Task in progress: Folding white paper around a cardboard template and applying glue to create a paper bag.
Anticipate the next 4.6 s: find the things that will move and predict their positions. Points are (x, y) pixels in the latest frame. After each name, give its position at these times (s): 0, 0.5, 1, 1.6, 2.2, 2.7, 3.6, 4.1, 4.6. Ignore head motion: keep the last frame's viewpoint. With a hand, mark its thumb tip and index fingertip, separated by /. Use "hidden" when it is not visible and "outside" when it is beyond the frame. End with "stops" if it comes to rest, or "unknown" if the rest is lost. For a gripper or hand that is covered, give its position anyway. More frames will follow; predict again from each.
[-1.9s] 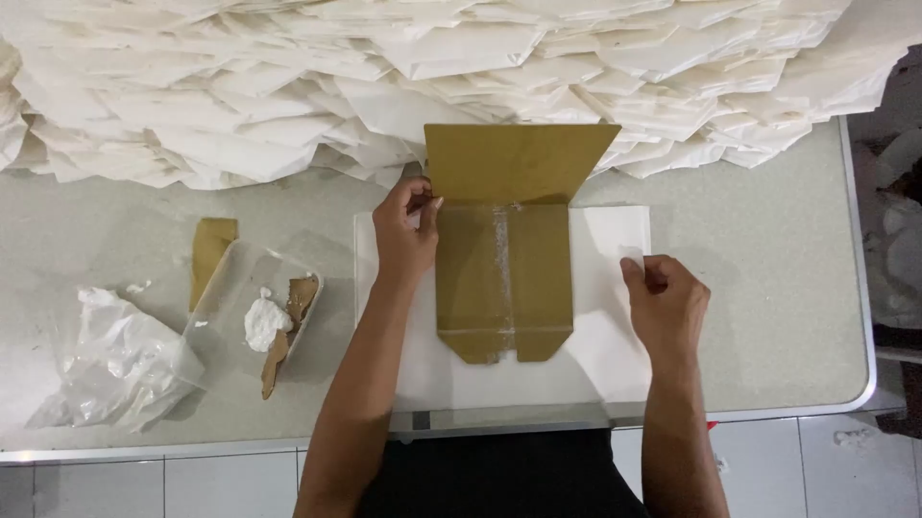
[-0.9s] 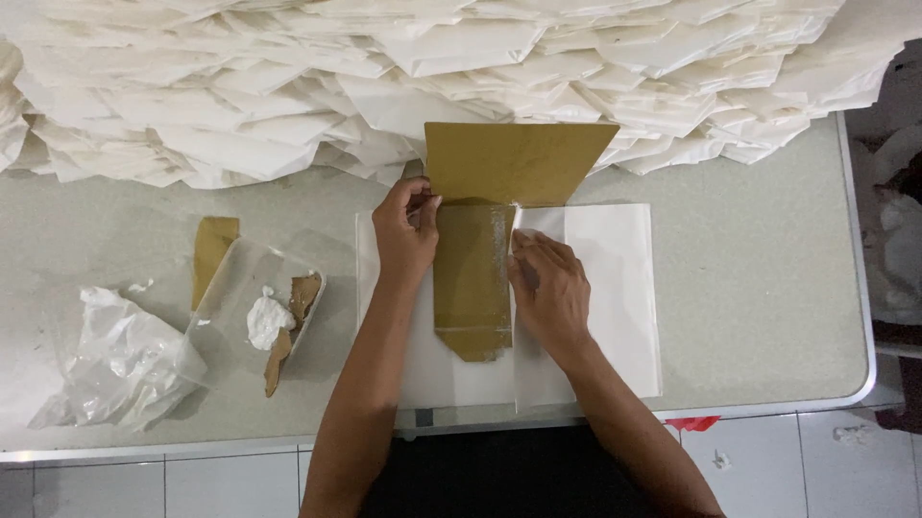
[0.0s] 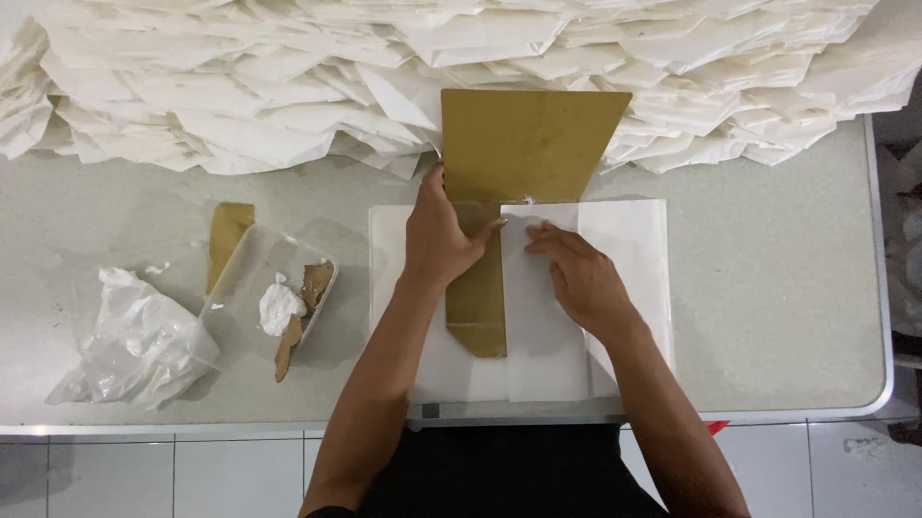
white paper sheet: (539, 309) (533, 307) (506, 318) stops
small brown cardboard glue spreader: (288, 347) (288, 347) (288, 347) (272, 359) (230, 315) (470, 230) (525, 224) (500, 215) (486, 224)
left hand: (505, 217)/(444, 166) (502, 228)/(443, 166) (493, 226)/(446, 160) (499, 228)/(449, 166) (494, 227)/(446, 166) (485, 237)/(448, 168) (498, 231)/(447, 171) (485, 234)/(447, 168) (443, 198)/(447, 177)
right hand: (558, 257)/(529, 254) (552, 253)/(541, 248) (408, 289)/(406, 267) (278, 364)/(276, 364) (247, 308)/(241, 300) (484, 233)/(467, 217) (533, 232)/(531, 224) (514, 221)/(498, 216) (497, 232)/(482, 227)

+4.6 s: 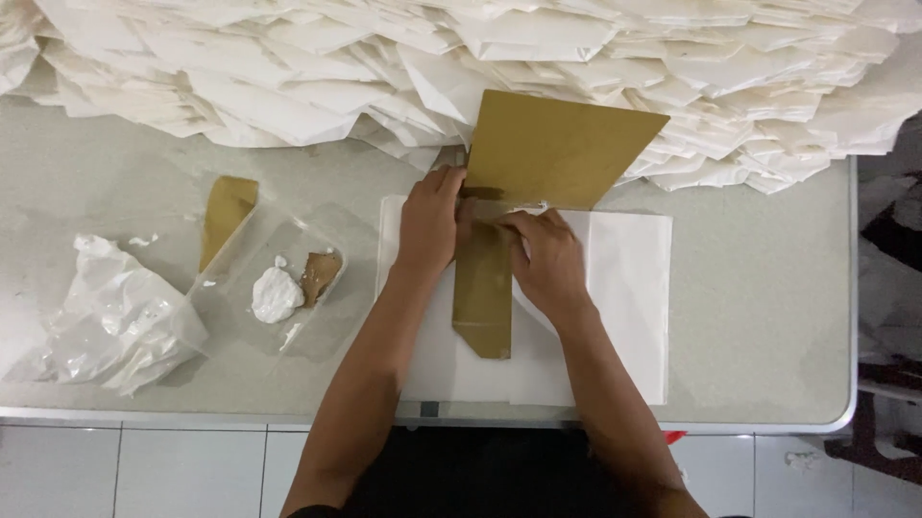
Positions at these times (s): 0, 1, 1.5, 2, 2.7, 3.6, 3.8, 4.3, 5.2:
small brown cardboard glue spreader: (504, 223) (525, 224) (512, 237) (524, 227) (520, 235) (473, 272) (341, 316) (245, 308) (526, 233)
right hand: (515, 232)/(500, 225) (538, 231)/(520, 229) (519, 238)/(514, 240) (532, 230)/(519, 231) (531, 239)/(515, 240) (489, 275)/(473, 267) (367, 308)/(339, 308) (266, 305)/(248, 317) (514, 246)/(532, 231)

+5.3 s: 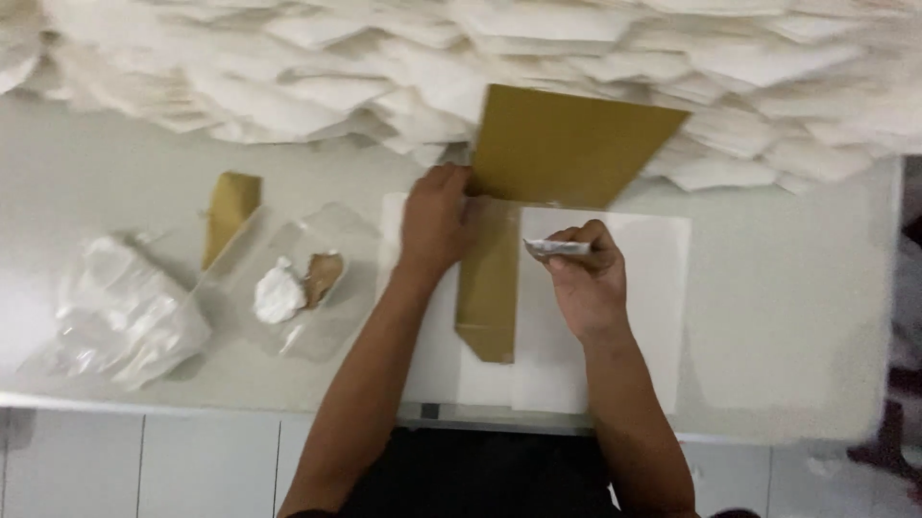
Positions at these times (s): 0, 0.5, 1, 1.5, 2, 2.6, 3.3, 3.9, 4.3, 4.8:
small brown cardboard glue spreader: (562, 250) (543, 233) (527, 275) (525, 250) (525, 230) (529, 259) (527, 296) (524, 296) (519, 291) (445, 294)
right hand: (548, 260)/(576, 254) (553, 236)/(549, 247) (531, 272)/(538, 286) (542, 252)/(539, 259) (537, 228)/(518, 230) (534, 258)/(523, 268) (515, 309)/(522, 309) (517, 300)/(517, 307) (518, 303)/(510, 305) (445, 296)/(425, 284)

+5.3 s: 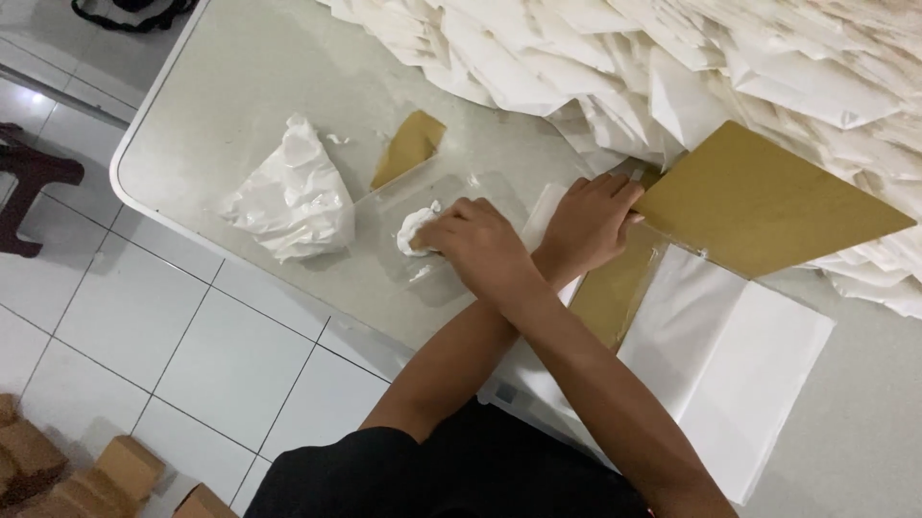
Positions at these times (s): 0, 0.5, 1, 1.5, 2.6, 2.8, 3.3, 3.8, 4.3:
small brown cardboard glue spreader: (426, 237) (539, 214) (689, 303) (661, 316) (636, 347) (636, 368) (640, 308) (660, 290) (653, 318)
right hand: (428, 235)/(421, 239) (537, 234)/(544, 202) (682, 316)/(692, 323) (669, 320)/(651, 328) (643, 348)/(634, 364) (637, 374)/(637, 393) (639, 310)/(634, 320) (667, 296)/(654, 298) (661, 319)/(643, 324)

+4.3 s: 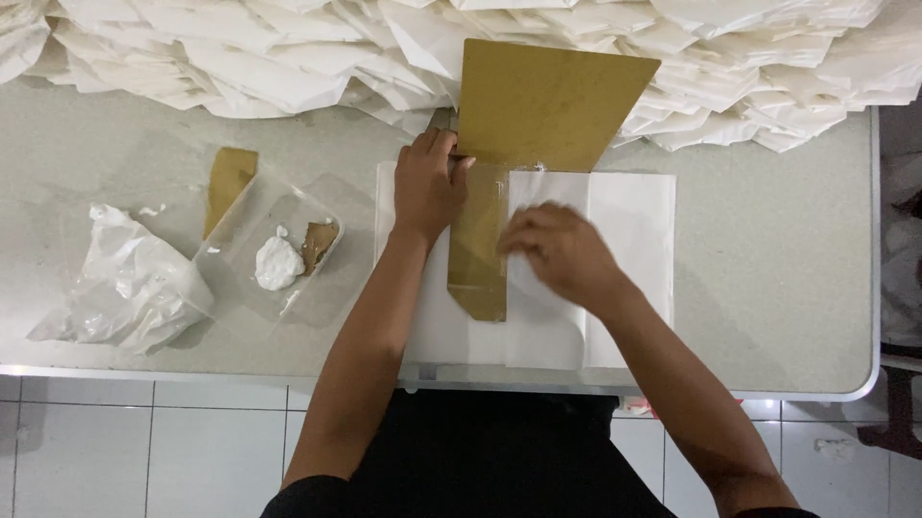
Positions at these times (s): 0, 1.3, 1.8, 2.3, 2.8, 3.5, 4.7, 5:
small brown cardboard glue spreader: (510, 242) (340, 251) (248, 274) (470, 205) (566, 174) (533, 210) (512, 281) (519, 299)
right hand: (516, 239)/(504, 251) (347, 250)/(325, 245) (251, 264)/(242, 269) (479, 198)/(479, 178) (553, 187)/(567, 161) (543, 212)/(542, 220) (509, 290)/(509, 302) (515, 299)/(510, 314)

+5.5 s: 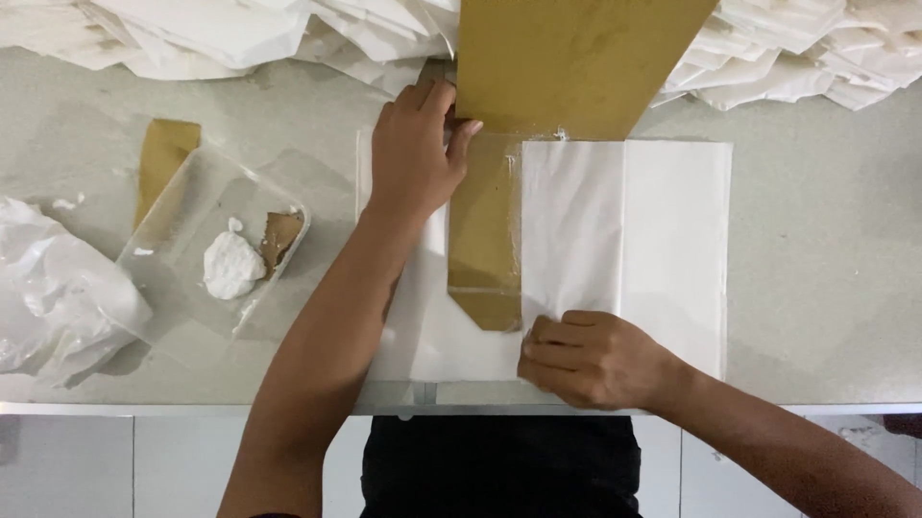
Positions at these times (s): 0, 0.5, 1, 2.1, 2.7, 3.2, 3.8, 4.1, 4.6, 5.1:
small brown cardboard glue spreader: (533, 345) (527, 357) (535, 367) (521, 174) (503, 181) (206, 255) (242, 203) (480, 162) (541, 250) (540, 270)
left hand: (472, 122)/(447, 121) (471, 120)/(448, 123) (470, 119)/(449, 116) (442, 117)/(455, 114) (444, 117)/(453, 102) (455, 144)/(453, 106) (475, 154)/(468, 99) (451, 130)/(452, 115) (457, 126)/(452, 115) (451, 127)/(444, 124)
right hand: (523, 354)/(529, 366) (521, 360)/(532, 377) (529, 388)/(543, 405) (525, 181)/(512, 191) (507, 171)/(515, 182) (242, 235)/(198, 245) (266, 200)/(257, 187) (477, 188)/(503, 169) (551, 247)/(558, 260) (563, 262)/(557, 280)

